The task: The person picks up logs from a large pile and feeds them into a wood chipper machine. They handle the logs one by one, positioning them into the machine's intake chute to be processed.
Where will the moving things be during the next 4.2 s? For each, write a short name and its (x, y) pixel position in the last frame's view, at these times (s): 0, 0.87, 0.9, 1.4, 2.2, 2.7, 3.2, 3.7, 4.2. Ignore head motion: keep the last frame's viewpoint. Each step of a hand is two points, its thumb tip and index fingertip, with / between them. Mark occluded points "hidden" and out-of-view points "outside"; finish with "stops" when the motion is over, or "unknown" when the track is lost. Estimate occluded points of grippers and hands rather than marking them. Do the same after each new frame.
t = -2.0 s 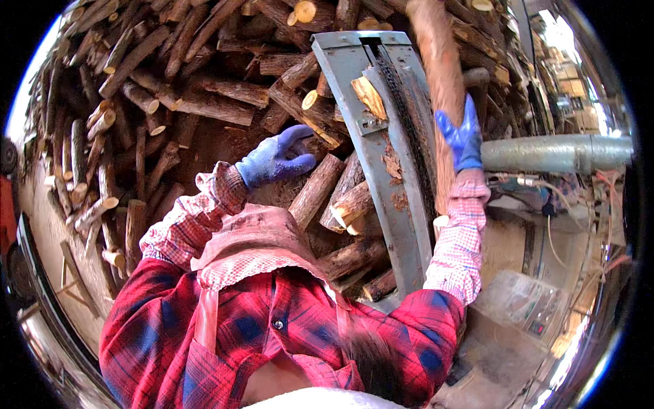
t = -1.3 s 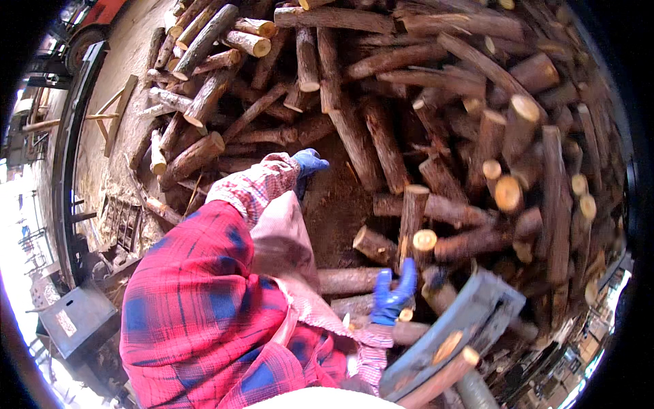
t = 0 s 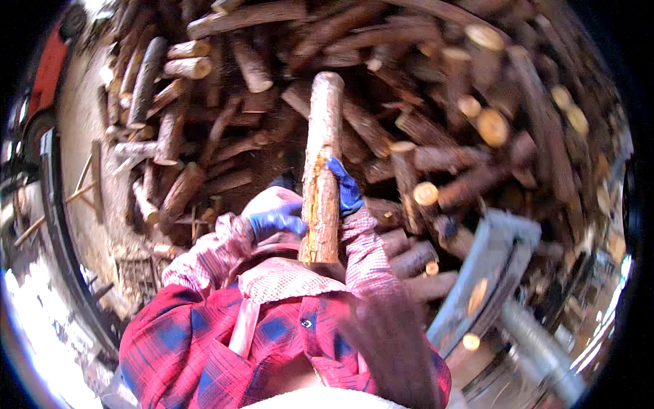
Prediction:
straight log with scuffed bark: (323, 169) (504, 277) (504, 277) (425, 394) stops
thick bark log: hidden hidden hidden (179, 199) (179, 199) (199, 219) (243, 282) (610, 295) (610, 295)
left hand: (310, 198)/(319, 184) (392, 277)/(381, 245) (358, 264)/(343, 230) (236, 284)/(236, 282) (161, 227)/(169, 231) (185, 235)/(184, 227) (186, 263)/(204, 266) (618, 201)/(606, 198) (211, 193)/(213, 204)
right hand: (336, 159)/(311, 160) (479, 312)/(509, 307) (474, 310)/(504, 303) (380, 277)/(402, 259) (210, 151)/(215, 148) (222, 171)/(227, 183) (312, 252)/(301, 237) (515, 304)/(526, 295) (390, 295)/(404, 289)

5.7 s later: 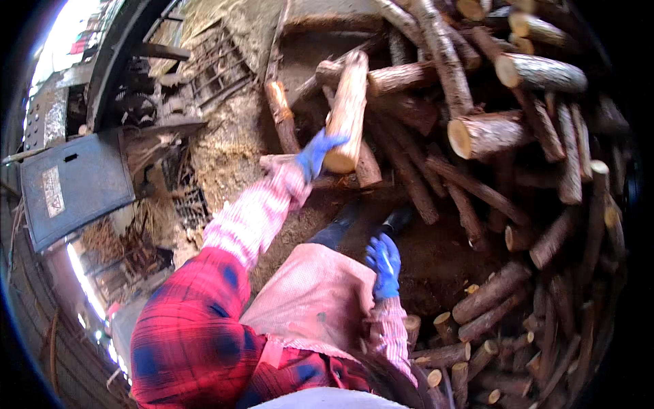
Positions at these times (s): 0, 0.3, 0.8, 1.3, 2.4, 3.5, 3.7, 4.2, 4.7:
medium brown log: (347, 110) (344, 257) outside outside hidden hidden hidden (255, 398) (255, 398)
stout rough-barked log: (360, 153) (360, 153) (360, 153) (360, 153) (360, 153) (329, 256) (327, 316) outside outside
short brown log: hidden hidden hidden hidden (316, 195) (264, 237) (246, 258) (270, 287) outside
left hand: (348, 137)/(350, 126) (294, 315)/(311, 278) (265, 396)/outside (273, 383)/(291, 378) (267, 228)/(265, 216) (271, 237)/(279, 232) (243, 248)/(250, 250) (272, 281)/(279, 275) outside
right hand: (379, 243)/(381, 235) (360, 248)/(344, 239) outside outside (335, 301)/(355, 293) (340, 266)/(332, 260) (334, 327)/(324, 315) outside outside

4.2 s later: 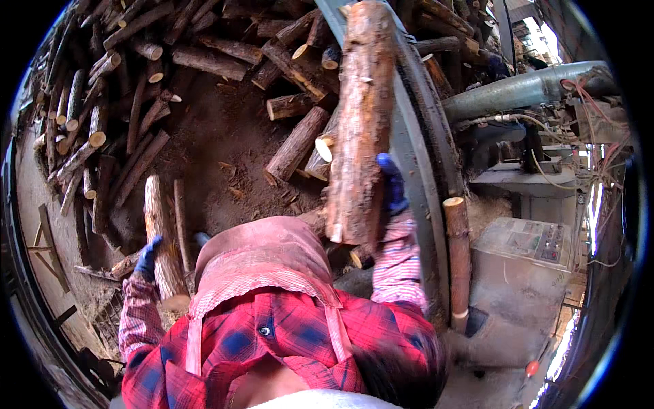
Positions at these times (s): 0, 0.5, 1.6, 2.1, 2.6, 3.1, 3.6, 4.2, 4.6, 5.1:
stout rough-barked log: (362, 123) (462, 162) (472, 329) (472, 329) (472, 329) (472, 329) (472, 329) (472, 329) (472, 329) hidden
short brown log: (163, 243) (222, 162) (408, 35) (466, 195) stops
log with orange stripped patch: (139, 257) (139, 257) (139, 257) (139, 257) (139, 257) (151, 249) (113, 240) (161, 180) (371, 139) (439, 63)
left hand: (155, 240)/(163, 238) (191, 152)/(207, 141) (167, 288)/(159, 291) (188, 287)/(195, 289) (166, 263)/(176, 266) (156, 247)/(158, 266) (137, 246)/(149, 246) (189, 194)/(202, 183) (310, 94)/(353, 96) (253, 160)/(237, 149)
right hand: (380, 159)/(360, 150) (463, 202)/(483, 169) (421, 100)/(437, 73) (307, 146)/(323, 130) (238, 219)/(242, 219) (233, 186)/(238, 182) (203, 238)/(209, 214) (171, 200)/(197, 136) (358, 210)/(350, 183) (440, 105)/(458, 88)

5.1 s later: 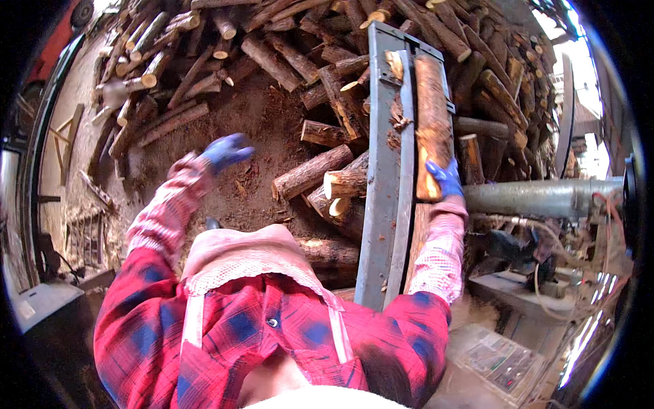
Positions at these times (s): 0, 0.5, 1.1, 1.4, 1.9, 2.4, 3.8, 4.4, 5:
log with orange stripped patch: (433, 125) (387, 131) hidden hidden hidden hidden hidden hidden hidden
thin slightly curved log: (176, 188) (176, 188) (176, 188) (176, 188) (185, 190) (157, 161) (331, 63) (400, 160) (395, 147)
long reddish log: (174, 125) (174, 125) (174, 125) (174, 125) (170, 133) (153, 137) (429, 129) (431, 151) (430, 193)
left hand: (253, 155)/(245, 141) (171, 234)/(170, 244) (166, 192)/(170, 196) (171, 185)/(181, 190) (182, 187)/(187, 188) (157, 152)/(167, 153) (323, 73)/(330, 71) (367, 187)/(375, 158) (366, 122)/(387, 98)
right hand: (426, 163)/(450, 153) (387, 158)/(397, 148) (242, 149)/(252, 142) (197, 118)/(201, 106) (205, 128)/(203, 116) (159, 139)/(163, 148) (412, 187)/(445, 170) (407, 214)/(441, 202) (407, 187)/(421, 155)

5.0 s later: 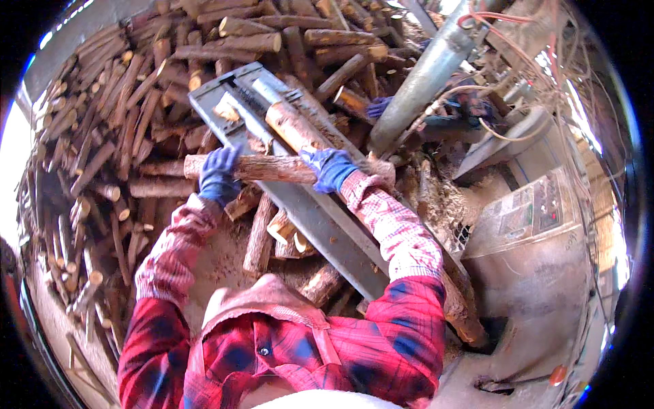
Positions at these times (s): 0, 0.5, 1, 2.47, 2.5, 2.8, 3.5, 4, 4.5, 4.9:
thin slightly curved log: (281, 169) (237, 192) (249, 58) hidden hidden hidden hidden (263, 156) (263, 156) hidden
slender straight log: (123, 251) (123, 251) (123, 251) (123, 251) (123, 251) (120, 252) (110, 254) (117, 211) (212, 52) (241, 98)
left hand: (245, 174)/(240, 144) (234, 179)/(245, 177) (228, 132)/(222, 118) (145, 322)/(148, 324) (152, 328)/(154, 331) (161, 326)/(169, 333) (119, 285)/(125, 284) (119, 202)/(134, 200) (198, 184)/(200, 182) (155, 290)/(153, 291)
right hand: (319, 185)/(306, 152) (279, 237)/(277, 192) (254, 78)/(272, 55) (138, 222)/(142, 212) (135, 227)/(137, 217) (123, 229)/(117, 224) (128, 252)/(135, 248) (135, 236)/(141, 234) (248, 72)/(263, 60) (283, 124)/(294, 113)

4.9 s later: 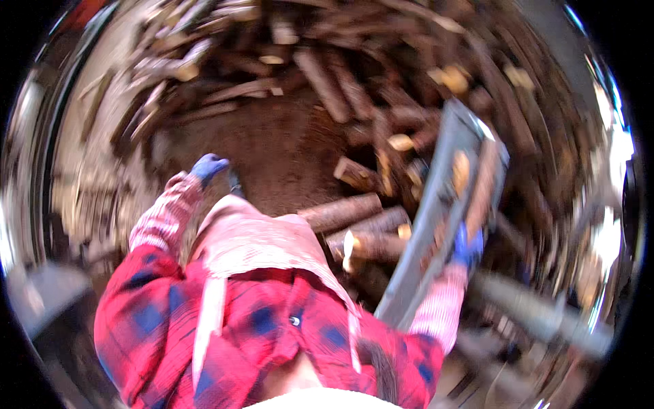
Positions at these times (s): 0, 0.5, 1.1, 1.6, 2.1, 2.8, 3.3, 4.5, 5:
slender straight log: (481, 192) (455, 179) (455, 179) (455, 179) (455, 179) (455, 179) hidden hidden hidden
knotty log: (245, 85) (245, 85) (245, 85) (229, 96) (217, 100) (418, 142) (485, 218) (471, 327) (471, 327)
thin log with branch stub: (205, 107) (205, 107) (205, 107) (207, 119) (206, 112) (218, 158) (337, 146) (416, 261) (363, 170)
left hand: (227, 166)/(222, 160) (198, 153)/(200, 162) (204, 120)/(207, 125) (210, 125)/(211, 125) (220, 120)/(222, 120) (226, 149)/(229, 162) (336, 143)/(340, 147) (395, 257)/(409, 245) (358, 173)/(362, 181)
right hand: (461, 224)/(473, 227) (328, 135)/(347, 116) (256, 97)/(256, 82) (246, 106)/(252, 107) (228, 109)/(222, 119) (385, 187)/(417, 181) (455, 244)/(484, 232) (422, 251)/(422, 247) (299, 237)/(341, 233)

